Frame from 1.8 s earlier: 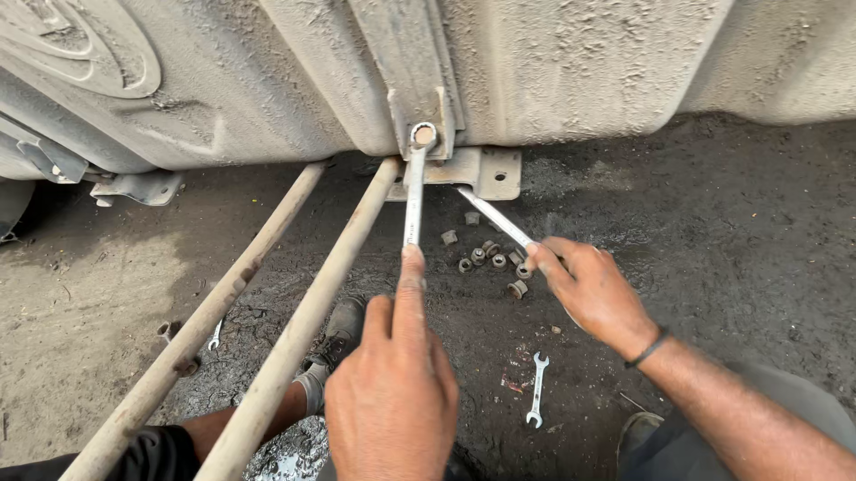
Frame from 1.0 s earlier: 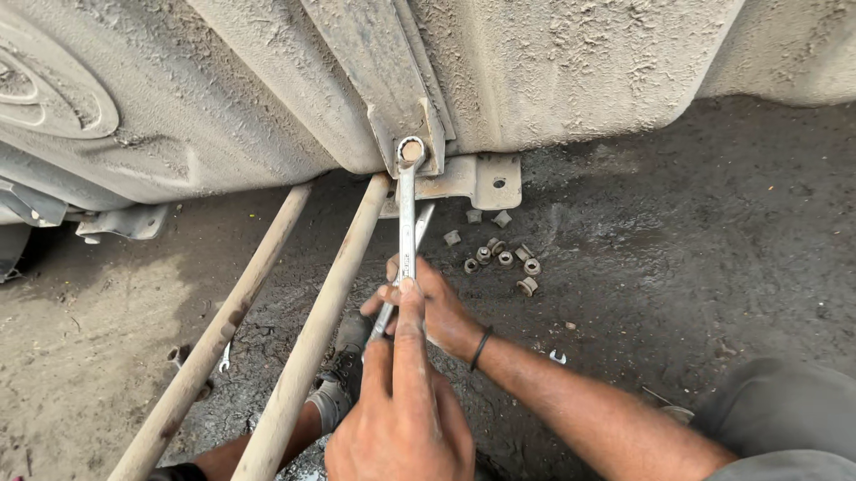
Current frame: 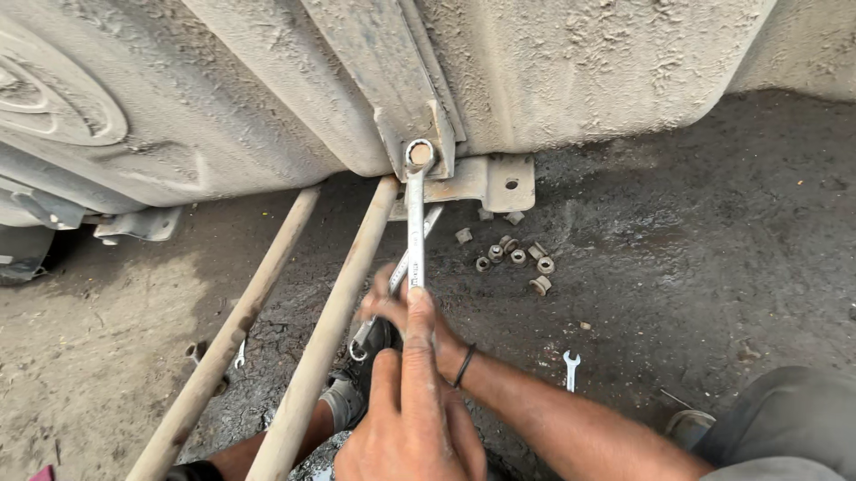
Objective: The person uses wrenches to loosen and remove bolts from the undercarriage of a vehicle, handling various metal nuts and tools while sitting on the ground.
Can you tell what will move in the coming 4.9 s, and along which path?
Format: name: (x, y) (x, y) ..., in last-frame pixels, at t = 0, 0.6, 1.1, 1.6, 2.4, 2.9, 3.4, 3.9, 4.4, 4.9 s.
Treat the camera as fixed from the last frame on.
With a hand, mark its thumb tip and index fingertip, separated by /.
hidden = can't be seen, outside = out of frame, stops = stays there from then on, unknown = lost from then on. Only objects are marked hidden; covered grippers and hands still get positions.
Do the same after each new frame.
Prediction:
silver offset ring wrench: (399, 274) (558, 252) (531, 268) (413, 284) (436, 254) (561, 248) (469, 271) (399, 268) (403, 271) (537, 281)
silver combination wrench: (416, 254) (403, 262) (415, 256) (411, 255) (438, 252) (429, 253) (420, 262) (427, 262) (428, 259) (431, 274)
left hand: (434, 397)/(403, 291) (414, 381)/(393, 277) (434, 375)/(402, 283) (443, 377)/(401, 282) (450, 362)/(424, 288) (448, 368)/(417, 278) (457, 377)/(416, 283) (460, 379)/(420, 280) (453, 363)/(416, 271) (448, 376)/(413, 293)
right hand: (366, 298)/(375, 293) (571, 283)/(585, 307) (541, 290)/(531, 302) (398, 290)/(408, 284) (390, 331)/(404, 343) (585, 264)/(571, 278) (457, 328)/(453, 316) (388, 276)/(391, 264) (408, 322)/(400, 313) (540, 295)/(546, 323)

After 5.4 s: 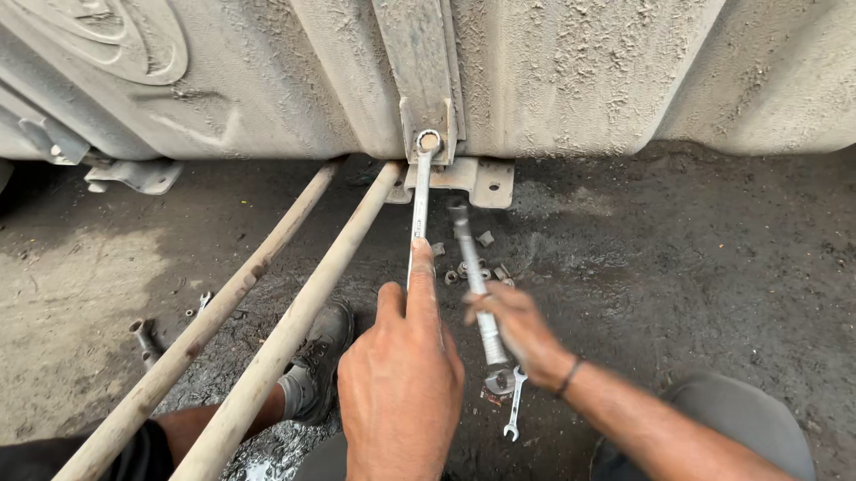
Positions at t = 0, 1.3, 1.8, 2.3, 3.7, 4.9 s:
silver offset ring wrench: (479, 294) (434, 288) (496, 275) (422, 265) (419, 237) (426, 276)
left hand: (434, 325)/(408, 235) (420, 317)/(410, 242) (432, 341)/(413, 257) (432, 327)/(409, 241) (425, 323)/(408, 242) (427, 330)/(402, 245)
right hand: (477, 297)/(466, 297) (409, 314)/(412, 335) (501, 287)/(491, 300) (403, 287)/(400, 272) (371, 306)/(369, 318) (417, 300)/(410, 288)

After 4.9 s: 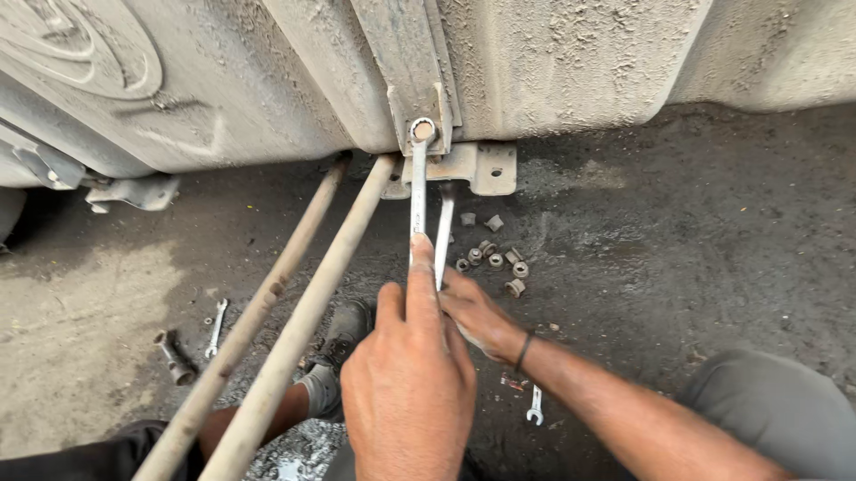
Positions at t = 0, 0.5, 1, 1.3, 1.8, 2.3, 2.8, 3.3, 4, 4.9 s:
silver offset ring wrench: (439, 267) (432, 246) (515, 259) (543, 242) (463, 297) (400, 272) (409, 279) (541, 240) (451, 261) (430, 279)
silver combination wrench: (417, 222) (419, 230) (418, 229) (433, 242) (416, 238) (429, 245) (443, 250) (429, 240) (427, 248) (430, 247)
left hand: (442, 326)/(407, 240) (438, 329)/(409, 244) (423, 323)/(405, 245) (437, 344)/(416, 260) (446, 337)/(408, 250) (455, 348)/(419, 259) (465, 344)/(429, 261) (435, 339)/(414, 260) (450, 345)/(417, 265) (460, 351)/(422, 261)
right hand: (432, 293)/(424, 281) (408, 291)/(401, 290) (492, 277)/(493, 294) (562, 250)/(556, 272) (453, 317)/(449, 320) (382, 277)/(383, 274) (387, 286)/(380, 286) (550, 237)/(562, 267) (441, 313)/(442, 289) (423, 291)/(421, 287)

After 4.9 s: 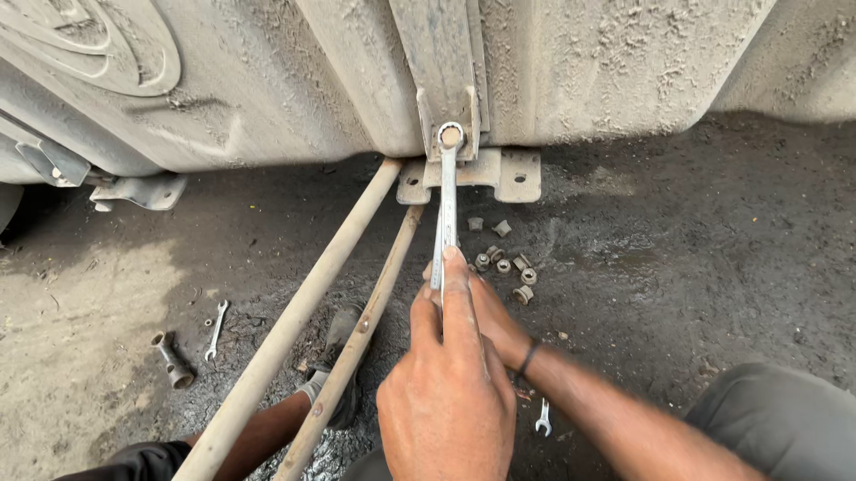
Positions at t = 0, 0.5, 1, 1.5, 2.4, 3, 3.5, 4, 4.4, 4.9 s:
silver offset ring wrench: (436, 271) (432, 256) (439, 274) (406, 260) (538, 237) (465, 275) (453, 250) (445, 284) (563, 250) (519, 297)
left hand: (477, 345)/(440, 247) (474, 346)/(437, 249) (474, 348)/(439, 255) (479, 347)/(443, 245) (465, 327)/(433, 241) (474, 346)/(435, 253) (479, 345)/(450, 247) (460, 335)/(435, 241) (449, 351)/(435, 258) (457, 332)/(435, 241)
right hand: (430, 283)/(426, 279) (433, 292)/(427, 287) (425, 279)/(424, 274) (404, 280)/(406, 268) (545, 242)/(547, 267) (455, 306)/(451, 292) (434, 286)/(429, 282) (426, 296)/(425, 294) (539, 256)/(547, 278) (511, 290)/(504, 303)

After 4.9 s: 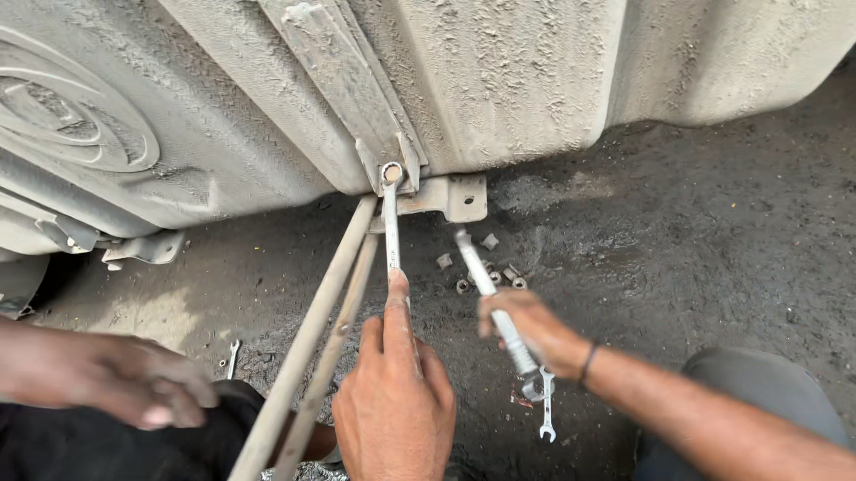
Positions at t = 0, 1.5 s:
silver offset ring wrench: (496, 310) (423, 303)
right hand: (486, 304)/(484, 318) (411, 320)/(405, 311)

